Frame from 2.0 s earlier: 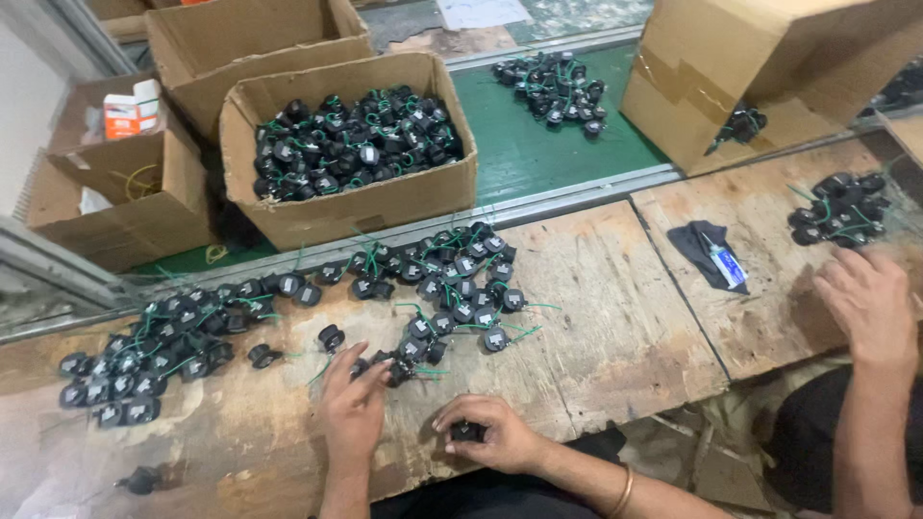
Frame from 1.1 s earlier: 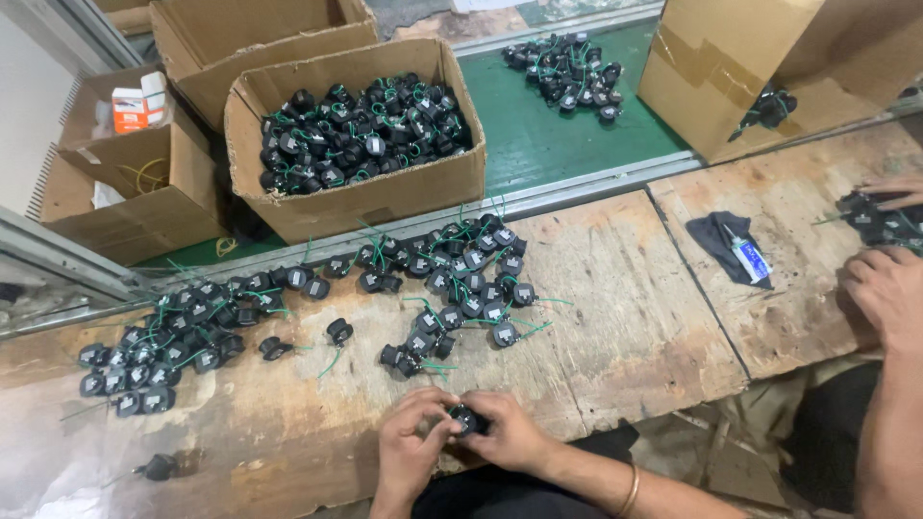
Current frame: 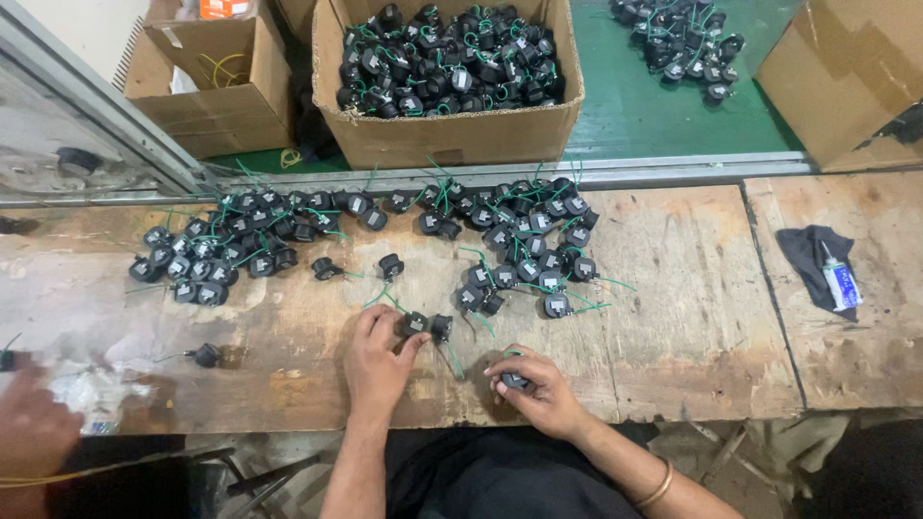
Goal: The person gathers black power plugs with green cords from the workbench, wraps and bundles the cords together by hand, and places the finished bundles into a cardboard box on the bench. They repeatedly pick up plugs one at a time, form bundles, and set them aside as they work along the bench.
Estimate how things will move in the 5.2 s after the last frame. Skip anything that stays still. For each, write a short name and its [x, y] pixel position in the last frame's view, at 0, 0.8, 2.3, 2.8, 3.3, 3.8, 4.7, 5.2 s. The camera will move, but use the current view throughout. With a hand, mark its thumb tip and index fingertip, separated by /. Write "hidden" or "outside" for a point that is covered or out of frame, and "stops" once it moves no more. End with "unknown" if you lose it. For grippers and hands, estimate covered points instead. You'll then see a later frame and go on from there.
first bundle of black plugs with green cords: [513, 381] [509, 385] [523, 377] [514, 395] [544, 356] [527, 363] [532, 357] [524, 364]
black plug with green cord: [415, 324] [496, 373] hidden hidden hidden hidden hidden hidden
black plug with green cord: [441, 327] [441, 327] [507, 370] [498, 387] hidden hidden hidden hidden
black plug with green cord: [472, 297] [472, 297] [472, 297] [472, 297] [475, 299] [510, 368] [520, 363] [510, 370]
cluster of black plugs with green cords: [216, 268] [216, 268] [216, 268] [216, 268] [216, 268] [216, 268] [216, 268] [237, 261]
left hand: [427, 338]/[397, 316] [502, 367]/[503, 353] [498, 355]/[502, 343] [494, 368]/[473, 365] [455, 321]/[463, 305] [501, 341]/[502, 327] [285, 338]/[251, 337] [284, 257]/[232, 227]
right hand: [499, 386]/[490, 377] [497, 406]/[500, 366] [498, 390]/[505, 354] [494, 406]/[493, 370] [551, 365]/[534, 335] [530, 370]/[516, 341] [541, 368]/[526, 336] [529, 373]/[517, 341]

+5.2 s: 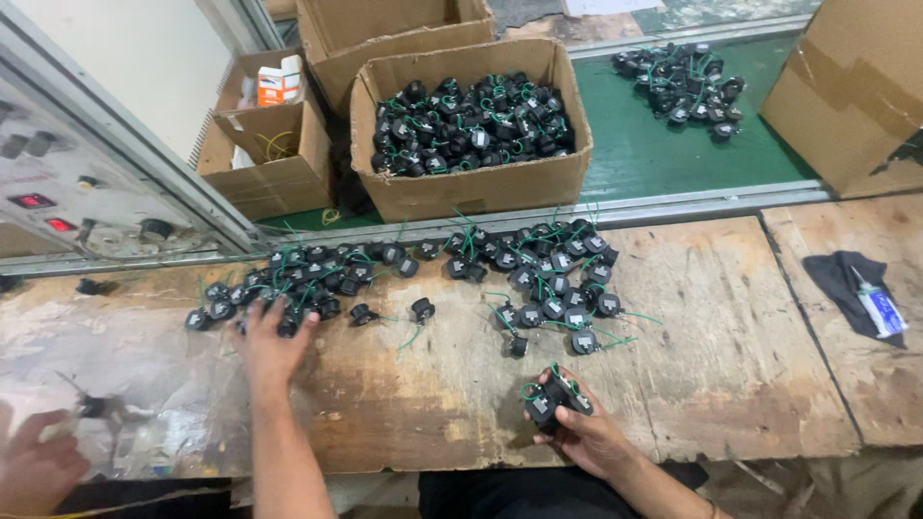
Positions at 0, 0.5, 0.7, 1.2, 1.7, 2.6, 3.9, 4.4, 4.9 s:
first bundle of black plugs with green cords: [555, 402] [550, 404] [552, 405] [556, 407] [556, 393] [552, 405] [538, 408] stops
cluster of black plugs with green cords: [284, 310] [447, 323] [463, 325] [472, 324] stops
black plug with green cord: hidden hidden hidden [416, 373] [486, 421] [533, 423] hidden hidden hidden
black plug with green cord: hidden hidden hidden [438, 350] [438, 350] [438, 350] [530, 408] [525, 417] hidden
left hand: [325, 305]/[280, 280] [482, 338]/[450, 299] [483, 340]/[461, 306] [436, 368]/[416, 358] [497, 438]/[480, 424] [521, 412]/[504, 405] [518, 392]/[515, 380] [529, 407]/[507, 409] [408, 357]/[374, 336]
right hand: [560, 411]/[547, 379] [557, 420]/[541, 383] [556, 422]/[541, 385] [563, 423]/[547, 387] [562, 416]/[554, 373] [548, 429]/[548, 387] [540, 429]/[534, 372] [524, 438]/[529, 379] [552, 436]/[539, 371]

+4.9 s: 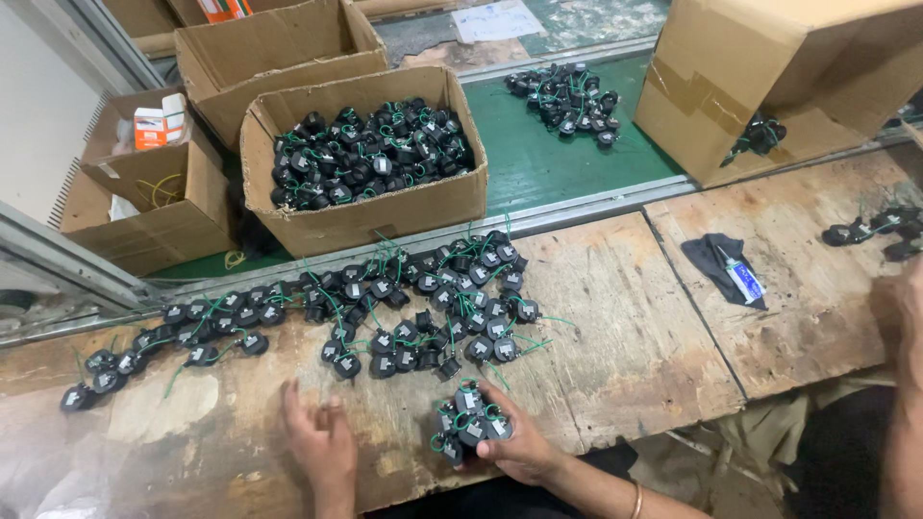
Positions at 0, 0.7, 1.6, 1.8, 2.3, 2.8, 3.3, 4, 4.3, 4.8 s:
first bundle of black plugs with green cords: [470, 424] [474, 430] [471, 411] [482, 418] [483, 412] [471, 420] [472, 425] [474, 385] [389, 161] hidden
second bundle of black plugs with green cords: hidden [342, 359] [342, 359] [342, 359] [342, 359] [342, 359] [342, 359] [342, 359] [344, 363] [336, 391]
black plug with green cord: [346, 365] [354, 375] [440, 438] [472, 426] [476, 430] [471, 437] hidden hidden hidden hidden
left hand: [334, 396]/[295, 380] [362, 390]/[345, 389] [434, 423]/[424, 409] [482, 402]/[469, 385] [458, 433]/[457, 421] [467, 425]/[453, 425] [377, 422]/[365, 412] [357, 396]/[340, 370] [359, 398]/[353, 368] [336, 385]/[333, 372]
right hand: [486, 449]/[470, 385] [486, 450]/[467, 393] [494, 438]/[477, 376] [497, 435]/[478, 385] [497, 422]/[479, 378] [502, 447]/[471, 392] [500, 437]/[468, 388] [496, 386]/[469, 344] [397, 136]/[386, 122] [358, 352]/[334, 328]

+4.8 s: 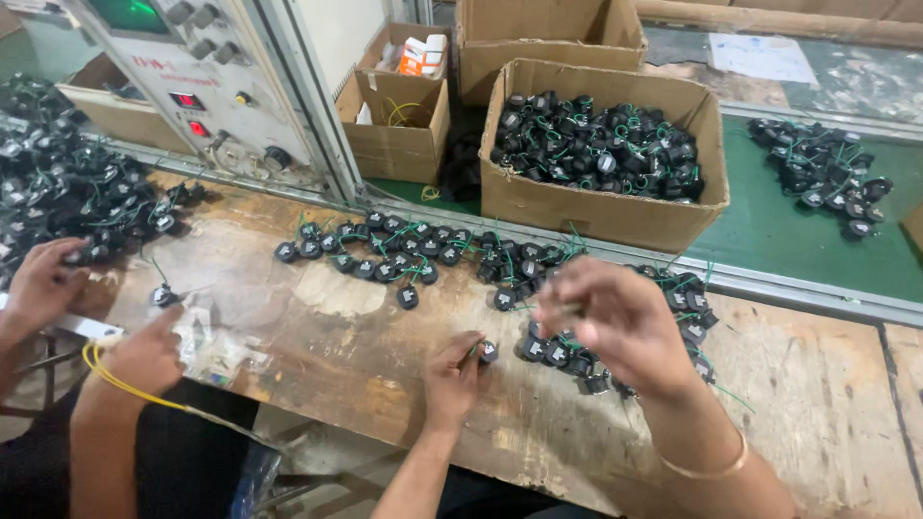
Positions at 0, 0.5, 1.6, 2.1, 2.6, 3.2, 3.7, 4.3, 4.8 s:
second bundle of black plugs with green cords: [486, 350] [494, 385] [584, 437] [576, 440] [573, 460] [567, 468] [577, 457] stops
cluster of black plugs with green cords: [382, 255] [382, 255] [382, 255] [382, 255] [382, 255] [382, 255] [389, 255] [494, 304] [507, 337]
left hand: [480, 344]/[482, 331] [501, 373]/[502, 365] [562, 416]/[573, 416] [581, 456]/[564, 427] [586, 472]/[574, 439] [576, 462]/[563, 446] [397, 260]/[352, 236] [508, 299]/[478, 263] [491, 384]/[493, 368]
right hand: [583, 334]/[570, 302] [562, 466]/[568, 396] [569, 453]/[564, 426] [564, 454]/[560, 426] [569, 474]/[559, 445] [561, 486]/[559, 456] [552, 474]/[559, 452] [549, 473]/[557, 451] [567, 466]/[555, 432]

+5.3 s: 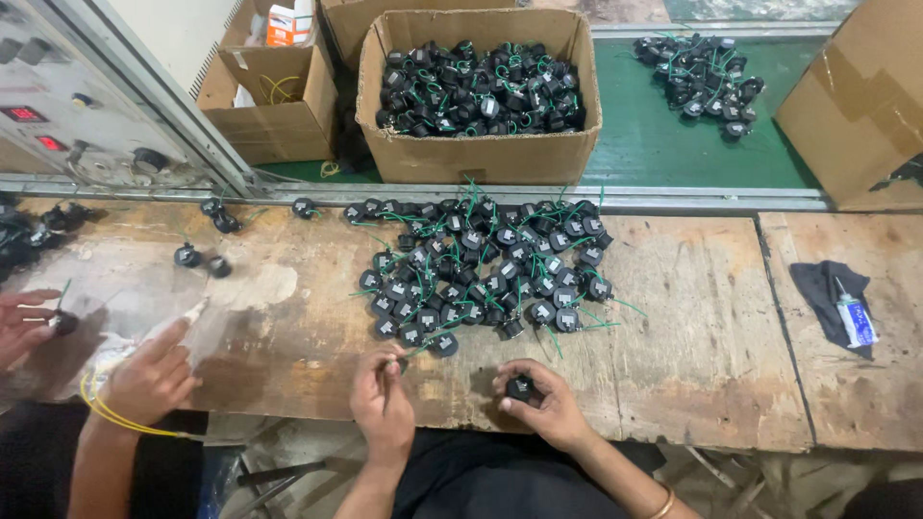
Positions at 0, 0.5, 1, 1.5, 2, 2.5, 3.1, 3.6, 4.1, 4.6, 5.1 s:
second bundle of black plugs with green cords: [522, 389] [513, 397] [507, 405] [506, 414] [520, 390] [522, 390] [517, 409] [513, 414] [533, 391] [522, 405] [507, 422]
black plug with green cord: [395, 366] [508, 395] [501, 406] hidden hidden hidden hidden hidden hidden hidden hidden
black plug with green cord: [444, 345] [444, 345] [444, 345] [444, 345] [453, 341] [454, 351] [507, 410] [510, 419] hidden hidden hidden
black plug with green cord: hidden hidden hidden hidden hidden [410, 331] [410, 331] [410, 331] [410, 341] [506, 404] [491, 420]
left hand: [394, 361]/[396, 356] [498, 386]/[505, 374] [496, 394]/[480, 391] [413, 364]/[404, 357] [453, 346]/[443, 336] [447, 356]/[449, 346] [506, 408]/[509, 398] [481, 396]/[469, 383] [409, 342]/[411, 330] [501, 395]/[508, 378] [483, 399]/[463, 385]
right hand: [502, 404]/[499, 370] [505, 414]/[501, 381] [497, 419]/[504, 391] [496, 424]/[484, 410] [500, 403]/[498, 399] [499, 403]/[500, 384] [497, 436]/[493, 395] [490, 438]/[502, 408] [511, 405]/[503, 382] [503, 432]/[501, 398] [488, 442]/[487, 408]

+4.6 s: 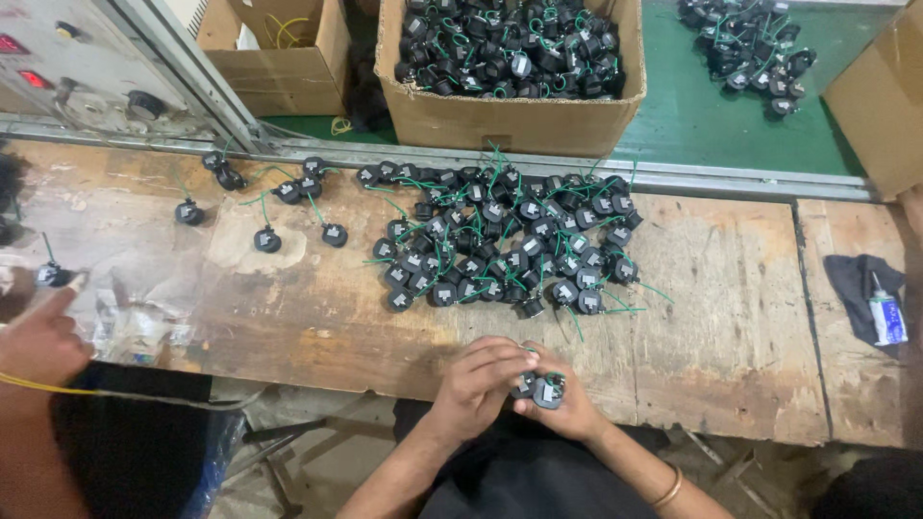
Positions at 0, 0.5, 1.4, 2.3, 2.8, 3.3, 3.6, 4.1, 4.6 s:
second bundle of black plugs with green cords: [538, 386] [520, 401] [541, 351] [531, 367] [549, 344] [549, 341] [543, 352] [542, 360] [528, 368]
black plug with green cord: [524, 385] [506, 400] hidden hidden hidden hidden hidden hidden hidden
black plug with green cord: hidden [399, 299] [458, 341] [509, 377] [539, 345] [536, 338] hidden hidden hidden
black plug with green cord: hidden hidden [399, 299] [399, 299] [404, 306] [453, 343] [521, 369] [519, 380] [509, 391]
left hand: [519, 376]/[530, 361] [498, 378]/[479, 363] [449, 331]/[448, 323] [477, 356]/[465, 342] [408, 321]/[390, 311] [460, 345]/[465, 334] [522, 353]/[525, 337] [517, 365]/[500, 357] [400, 307]/[389, 297]
right hand: [514, 410]/[513, 376] [500, 421]/[501, 387] [541, 367]/[526, 328] [510, 392]/[518, 342] [556, 351]/[543, 317] [559, 354]/[547, 317] [537, 373]/[536, 329] [530, 385]/[539, 337] [525, 389]/[521, 340]

